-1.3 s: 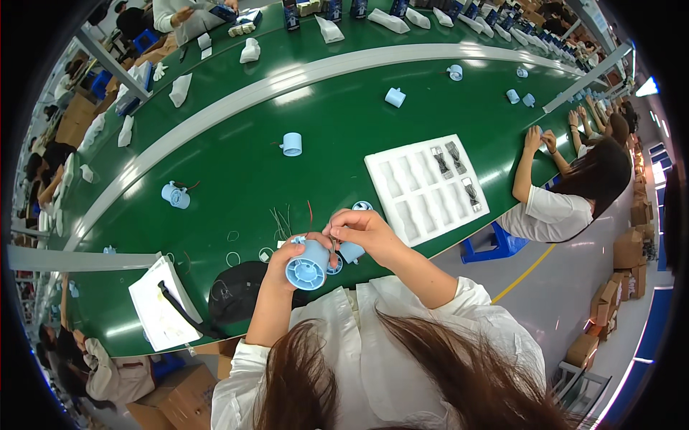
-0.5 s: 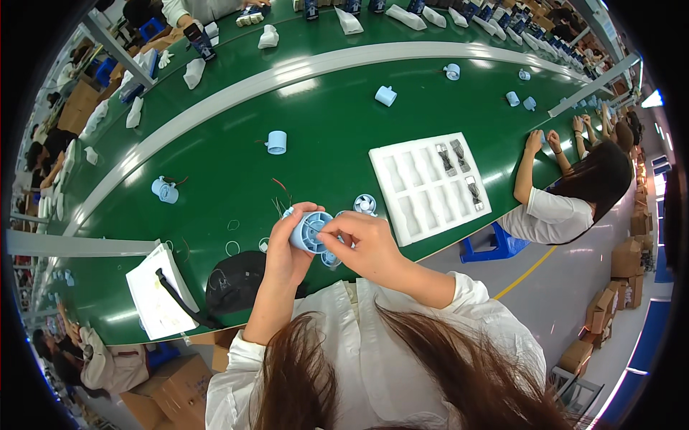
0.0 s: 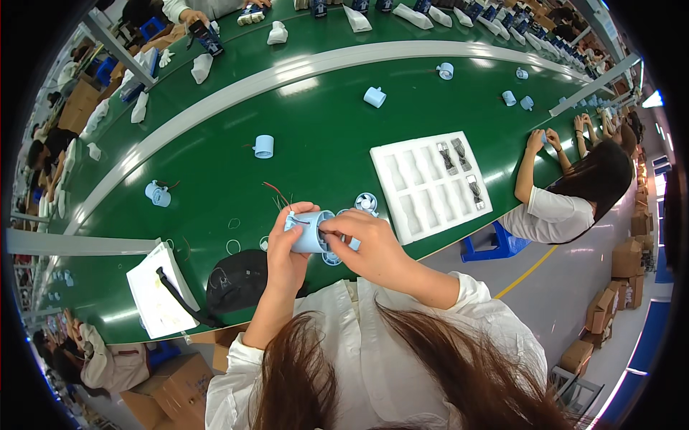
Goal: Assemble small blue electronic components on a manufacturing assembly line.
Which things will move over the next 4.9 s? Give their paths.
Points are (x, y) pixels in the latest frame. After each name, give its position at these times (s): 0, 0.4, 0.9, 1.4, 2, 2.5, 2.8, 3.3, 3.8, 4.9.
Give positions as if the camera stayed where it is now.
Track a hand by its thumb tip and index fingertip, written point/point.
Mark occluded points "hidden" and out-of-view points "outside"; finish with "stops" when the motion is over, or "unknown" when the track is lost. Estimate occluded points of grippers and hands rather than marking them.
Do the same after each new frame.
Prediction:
light blue fan housing: (310, 232) (313, 231) (332, 248) (327, 245) (328, 245) (328, 248) (311, 222) (122, 237) stops
light blue fan housing: (375, 97) (375, 97) (375, 97) (375, 97) (375, 97) (375, 97) (375, 97) (375, 97) (298, 91) (318, 287)
thin wire with white connector: (305, 223) (311, 219) (342, 219) (333, 234) (334, 238) hidden hidden hidden hidden hidden
thin wire with white connector: hidden hidden hidden hidden hidden hidden hidden hidden (313, 212) (344, 237)
left hand: (300, 224)/(310, 207) (314, 233)/(305, 203) (328, 243)/(323, 212) (349, 257)/(327, 220) (348, 258)/(327, 219) (347, 257)/(330, 221) (327, 235)/(313, 209) (284, 128)/(265, 113) (292, 130)/(282, 128) (313, 258)/(337, 250)
right hand: (329, 238)/(329, 232) (336, 230)/(328, 211) (354, 196)/(347, 196) (340, 228)/(341, 226) (340, 233)/(342, 228) (329, 242)/(326, 235) (329, 238)/(328, 222) (307, 234)/(308, 227) (317, 224)/(316, 208) (357, 228)/(350, 223)

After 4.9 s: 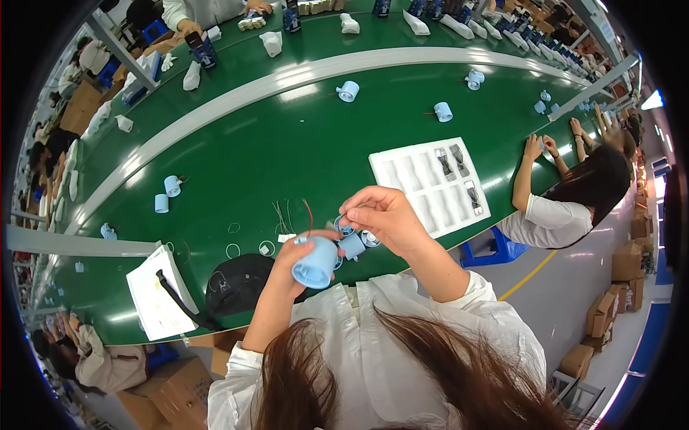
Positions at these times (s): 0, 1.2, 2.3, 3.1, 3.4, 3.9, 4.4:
light blue fan housing: (314, 262) (298, 246) (269, 253) (313, 254) (309, 251) (307, 250) (323, 258)
thin wire with white connector: (340, 219) (306, 244) (294, 230) (325, 230) (321, 240) (321, 240) hidden
left hand: (310, 241)/(333, 236) (288, 219)/(301, 212) (293, 244)/(278, 216) (337, 257)/(322, 226) (338, 258)/(314, 226) (331, 256)/(309, 223) (341, 262)/(329, 234)
right hand: (353, 210)/(346, 206) (316, 251)/(316, 247) (316, 244)/(312, 218) (328, 215)/(324, 212) (329, 233)/(332, 231) (327, 239)/(330, 235) (319, 250)/(314, 244)

